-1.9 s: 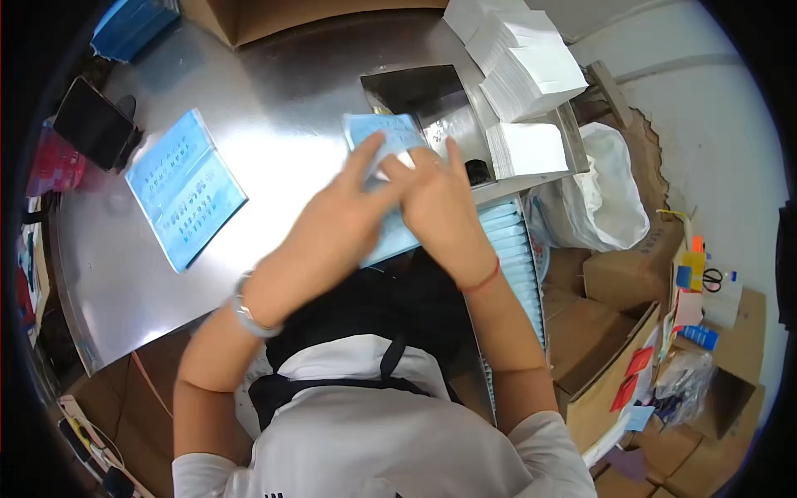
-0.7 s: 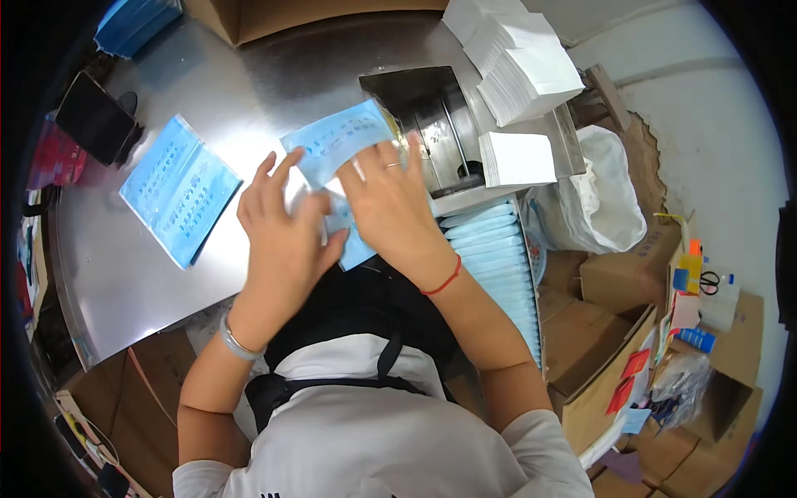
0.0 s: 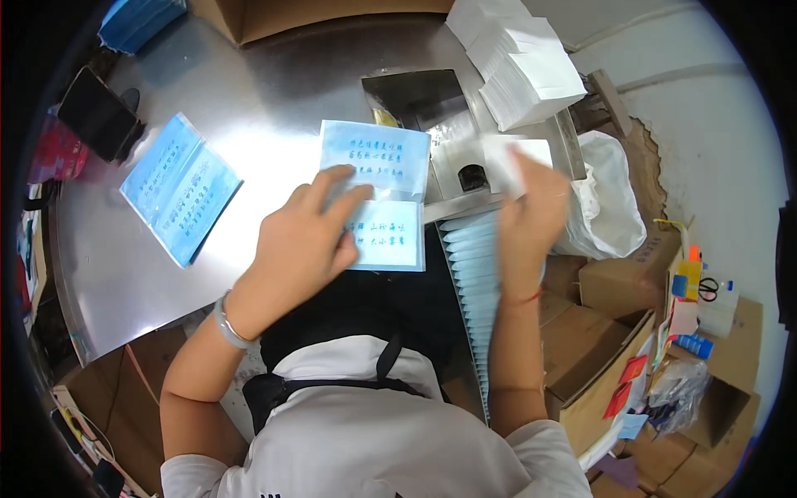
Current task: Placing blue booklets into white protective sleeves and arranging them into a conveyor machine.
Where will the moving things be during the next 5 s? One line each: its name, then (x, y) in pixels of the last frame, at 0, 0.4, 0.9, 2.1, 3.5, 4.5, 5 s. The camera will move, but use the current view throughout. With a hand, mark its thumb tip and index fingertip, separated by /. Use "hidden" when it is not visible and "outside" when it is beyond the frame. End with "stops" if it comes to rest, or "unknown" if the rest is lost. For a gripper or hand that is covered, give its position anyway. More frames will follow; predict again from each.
blue printed sleeve: (374, 195) (412, 129) (452, 149) hidden hidden hidden hidden
blue printed sleeve: (181, 188) (181, 188) (276, 162) (380, 194) hidden hidden hidden
blue printed sleeve: hidden hidden (172, 184) (172, 184) (195, 175) (370, 192) (381, 189)
stack of white folded tissues: (533, 87) (533, 87) (533, 87) (533, 87) (529, 109) (527, 142) (527, 142)
white folded tissue: hidden hidden hidden hidden hidden (549, 119) (533, 134)
left hand: (351, 241)/(359, 196) (389, 244)/(422, 189) (298, 210)/(274, 199) (365, 248)/(369, 207) (198, 209)/(180, 202) (344, 234)/(362, 196) (361, 230)/(351, 192)
right hand: (500, 180)/(497, 151) (411, 146)/(412, 146) (496, 169)/(503, 152) (548, 93)/(542, 75) (527, 91)/(537, 94) (526, 144)/(537, 122) (539, 154)/(543, 119)

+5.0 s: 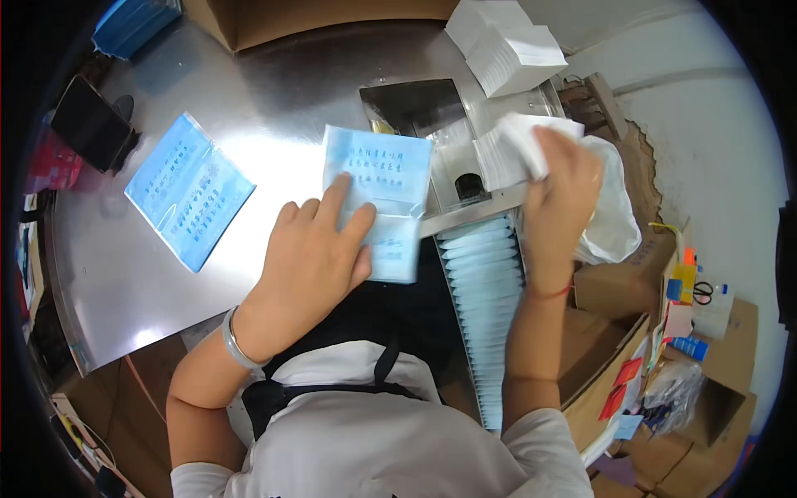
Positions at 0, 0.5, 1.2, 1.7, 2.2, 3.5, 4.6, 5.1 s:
blue printed sleeve: (375, 203) (406, 150) (455, 178) hidden hidden hidden hidden hidden
blue printed sleeve: (189, 190) (189, 190) (187, 184) (349, 191) (352, 205) (447, 153) hidden hidden
blue printed sleeve: hidden hidden hidden (182, 192) (182, 192) (288, 184) (380, 200) (361, 197)
white folded tissue: hidden (544, 145) (532, 142) (339, 254) hidden hidden hidden hidden
white folded tissue: hidden hidden hidden hidden hidden (532, 142) (547, 146) (365, 203)
left hand: (356, 243)/(346, 205) (313, 216)/(299, 156) (184, 214)/(167, 202) (330, 247)/(321, 209) (345, 251)/(351, 205) (303, 228)/(281, 209) (352, 237)/(357, 208) (332, 249)/(329, 206)
right hand: (534, 165)/(538, 130) (430, 137)/(431, 139) (520, 161)/(531, 136) (347, 282)/(331, 260) (501, 157)/(509, 137) (507, 156)/(517, 136) (530, 166)/(533, 147) (360, 238)/(343, 207)

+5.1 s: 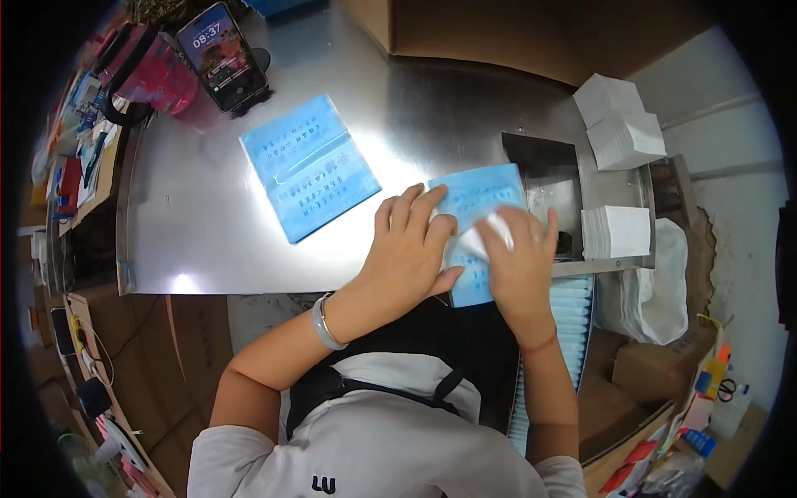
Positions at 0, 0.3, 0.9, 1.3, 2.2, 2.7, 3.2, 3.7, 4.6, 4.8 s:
blue printed sleeve: (479, 230) (471, 224) (487, 223) (494, 235) (545, 218) hidden hidden hidden hidden hidden
blue printed sleeve: (310, 167) (310, 167) (310, 167) (310, 167) (341, 172) (486, 239) (477, 233) (485, 245) (527, 201) (527, 201)
blue printed sleeve: hidden hidden hidden hidden hidden (373, 178) (373, 178) (373, 178) (373, 178) (353, 171)
white folded tissue: (486, 237) (474, 211) hidden hidden hidden hidden hidden hidden hidden hidden
white folded tissue: hidden hidden hidden hidden (620, 229) (599, 239) (482, 227) hidden hidden hidden
left hand: (442, 268)/(455, 230) (452, 267)/(470, 234) (468, 261)/(471, 224) (465, 264)/(471, 225) (339, 207)/(321, 171) (464, 274)/(476, 242) (451, 268)/(476, 249) (460, 271)/(465, 235) (364, 200)/(343, 152) (329, 196)/(314, 180)
right hand: (472, 266)/(466, 234) (610, 241)/(618, 226) (618, 236)/(622, 226) (620, 243)/(626, 229) (599, 232)/(608, 223) (582, 256)/(591, 229) (589, 240)/(596, 221) (600, 243)/(610, 227) (558, 211)/(560, 202) (586, 229)/(598, 219)

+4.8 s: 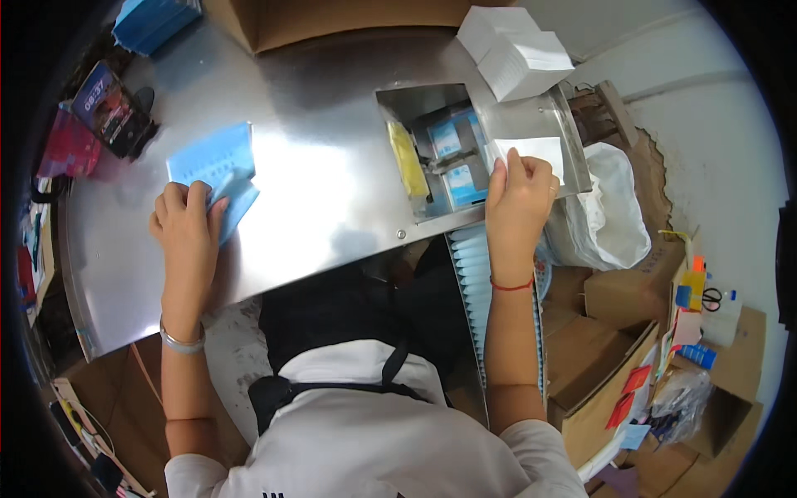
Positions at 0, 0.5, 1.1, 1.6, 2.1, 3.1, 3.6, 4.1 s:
blue printed sleeve: (217, 177) (354, 201) (367, 197) (372, 200) (377, 203) (468, 164) hidden hidden
blue printed sleeve: hidden hidden hidden hidden hidden (383, 205) (369, 196) (379, 184)
white folded tissue: (529, 159) (389, 225) hidden hidden hidden hidden hidden hidden
white folded tissue: hidden hidden (527, 162) (533, 159) (389, 225) hidden hidden hidden
white folded tissue: hidden hidden hidden hidden (529, 168) (522, 170) (372, 188) hidden
left hand: (225, 205)/(207, 194) (337, 245)/(344, 207) (395, 245)/(375, 190) (364, 223)/(351, 204) (354, 239)/(381, 183) (365, 244)/(366, 211) (354, 244)/(371, 214) (384, 238)/(375, 186)
right hand: (502, 166)/(513, 153) (436, 217)/(433, 194) (502, 169)/(509, 154) (521, 170)/(523, 159) (378, 249)/(365, 226) (517, 187)/(518, 162) (424, 196)/(416, 179) (519, 183)/(523, 162)

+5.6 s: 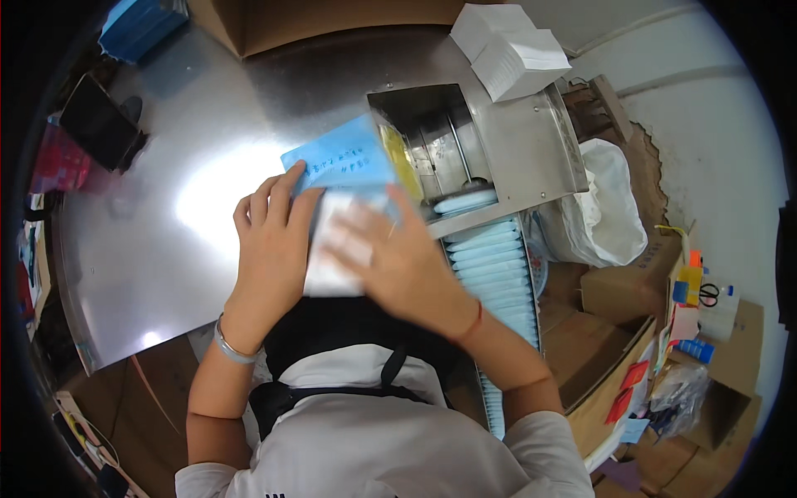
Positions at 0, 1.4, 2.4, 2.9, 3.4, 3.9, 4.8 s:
blue printed sleeve: (345, 187) (353, 195) (417, 162) (417, 162) hidden hidden hidden
blue printed sleeve: hidden hidden (348, 210) (368, 210) (372, 199) (377, 195) (413, 124)
stack of white folded tissues: (519, 65) (520, 111) (527, 161) stops
white folded tissue: hidden hidden (545, 139) (522, 152) (356, 177) hidden hidden
left hand: (317, 234)/(309, 199) (379, 227)/(360, 181) (329, 245)/(339, 208) (348, 250)/(358, 206) (351, 244)/(360, 206) (371, 247)/(358, 207) (171, 52)/(176, 38)
right hand: (357, 257)/(334, 237) (514, 100)/(519, 96) (489, 138)/(498, 138) (518, 177)/(514, 146) (478, 176)/(477, 154) (534, 182)/(529, 149) (383, 190)/(381, 172)

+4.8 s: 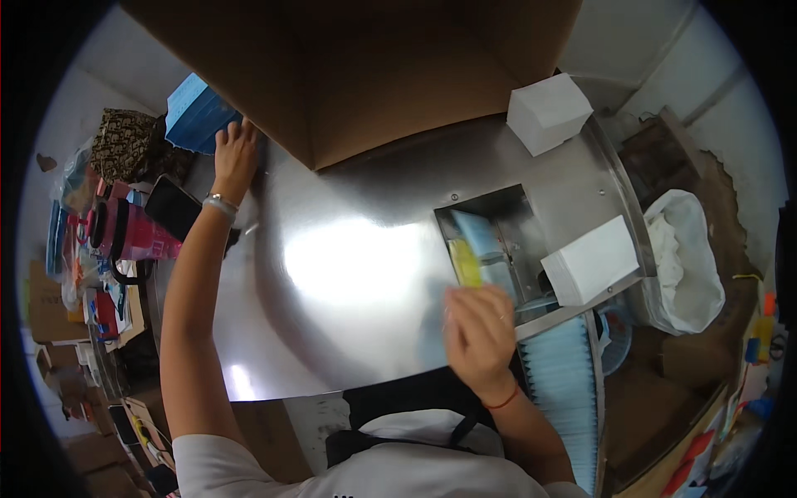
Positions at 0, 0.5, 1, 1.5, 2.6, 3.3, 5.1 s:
bundle of blue sleeves: (193, 106) (193, 106) (193, 106) (173, 110) (360, 349) (372, 373) (445, 415)
left hand: (245, 142)/(248, 128) (233, 145)/(231, 144) (187, 108)/(158, 100) (177, 94)/(157, 77) (280, 330)/(358, 305) (369, 343)/(419, 322) (492, 406)/(503, 436)
right hand: (453, 302)/(450, 287) (440, 315)/(438, 301) (450, 320)/(445, 303) (455, 325)/(449, 303) (348, 407)/(345, 374) (368, 436)/(377, 422) (654, 427)/(657, 427)

